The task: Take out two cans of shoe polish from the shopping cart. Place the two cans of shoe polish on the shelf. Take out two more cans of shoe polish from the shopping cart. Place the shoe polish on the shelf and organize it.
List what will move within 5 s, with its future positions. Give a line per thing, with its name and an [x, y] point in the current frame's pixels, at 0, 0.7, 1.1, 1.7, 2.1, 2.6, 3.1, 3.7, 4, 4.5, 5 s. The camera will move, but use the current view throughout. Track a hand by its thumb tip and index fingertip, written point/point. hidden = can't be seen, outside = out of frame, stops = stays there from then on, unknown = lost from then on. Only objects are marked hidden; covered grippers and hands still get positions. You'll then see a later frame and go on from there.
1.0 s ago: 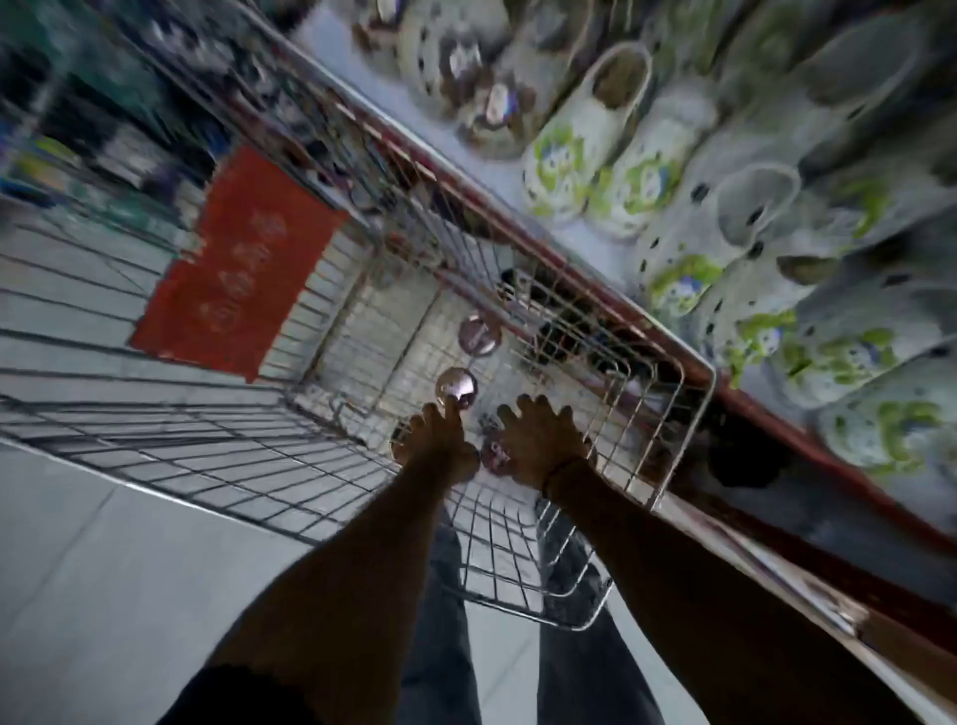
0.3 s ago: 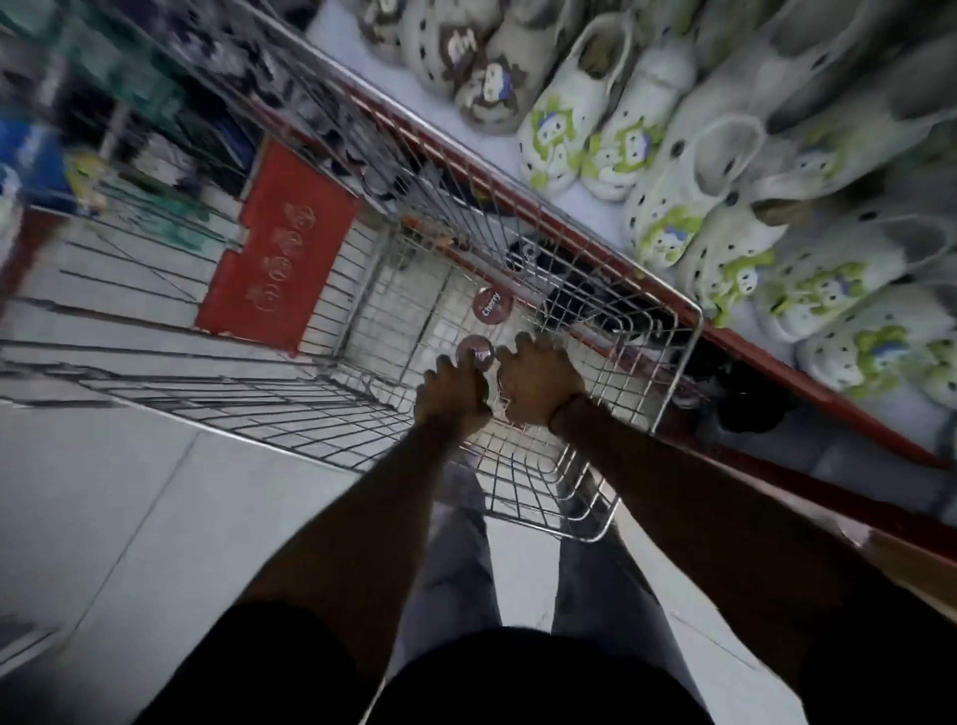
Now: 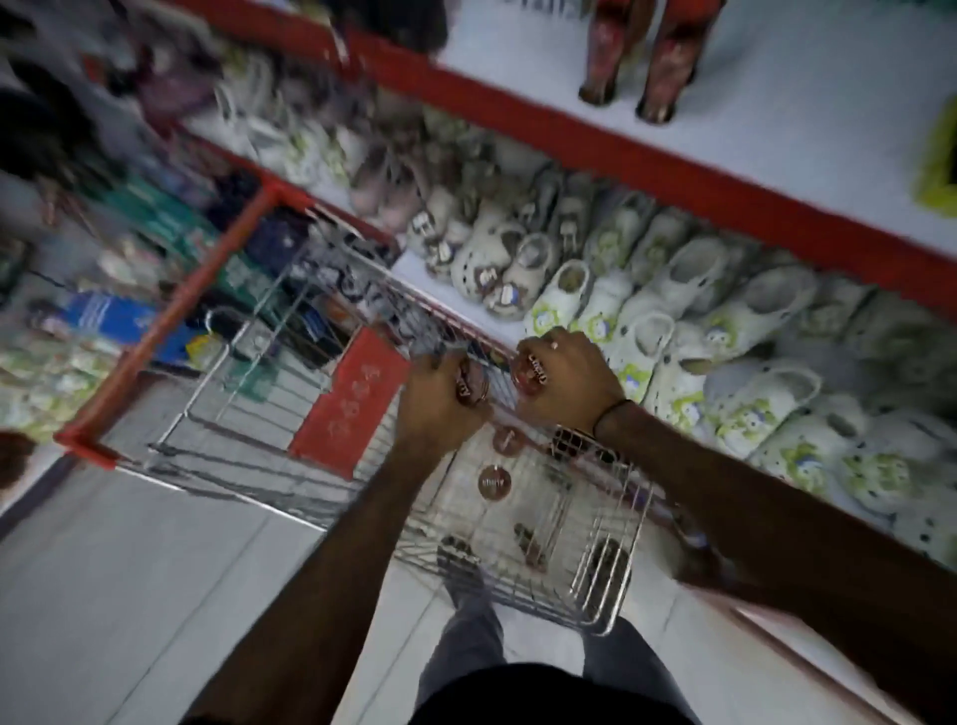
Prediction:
round dark red shoe polish tin: [468, 383] [781, 144] [812, 106] [820, 79] [801, 82] stops
round dark red shoe polish tin: [529, 374] [875, 145] [881, 116] [894, 85] [930, 58] stops
round dark red shoe polish tin: [493, 481] [493, 481] [493, 481] [493, 481] [493, 481] [493, 481] [497, 477] [480, 481] [442, 424] [554, 196] [811, 133]
round dark red shoe polish tin: [508, 441] [508, 441] [508, 441] [508, 441] [508, 441] [508, 441] [501, 441] [517, 464] [499, 403] [655, 202] [898, 161]
left hand: [485, 411]/[466, 359] [815, 174]/[765, 129] [822, 121]/[797, 102] [821, 100]/[807, 64] [777, 78]/[777, 48] [475, 369]/[468, 352] [510, 496]/[496, 468] [488, 501]/[473, 463] [459, 445]/[447, 418] [592, 237]/[561, 174] [821, 172]/[789, 135]
right hand: [513, 407]/[526, 354] [830, 185]/[887, 136] [865, 126]/[874, 125] [878, 99]/[887, 89] [874, 52]/[888, 17] [503, 366]/[498, 356] [513, 461]/[496, 439] [521, 478]/[511, 454] [489, 426]/[494, 388] [632, 228]/[672, 178] [859, 177]/[915, 150]

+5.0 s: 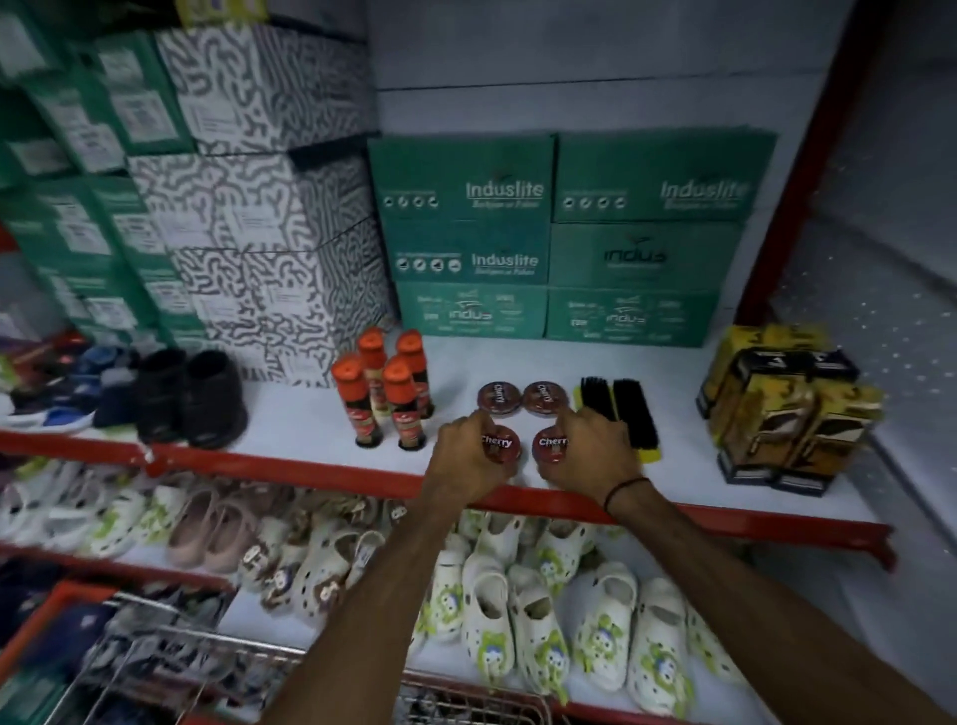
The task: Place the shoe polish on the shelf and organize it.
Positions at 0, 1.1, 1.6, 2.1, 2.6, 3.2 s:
round dark red shoe polish tin: [498, 445] [501, 426] stops
round dark red shoe polish tin: [553, 445] [546, 427] [543, 424] [546, 424] hidden hidden
left hand: [515, 465]/[491, 444] [485, 417]/[498, 394] [488, 412]/[500, 391] [530, 405]/[535, 385] [604, 463]/[599, 399] [601, 456]/[596, 393]
right hand: [539, 460]/[561, 435] [549, 417]/[542, 392] [546, 412]/[536, 392] [575, 392]/[568, 363] [642, 460]/[641, 400] [644, 463]/[646, 399]

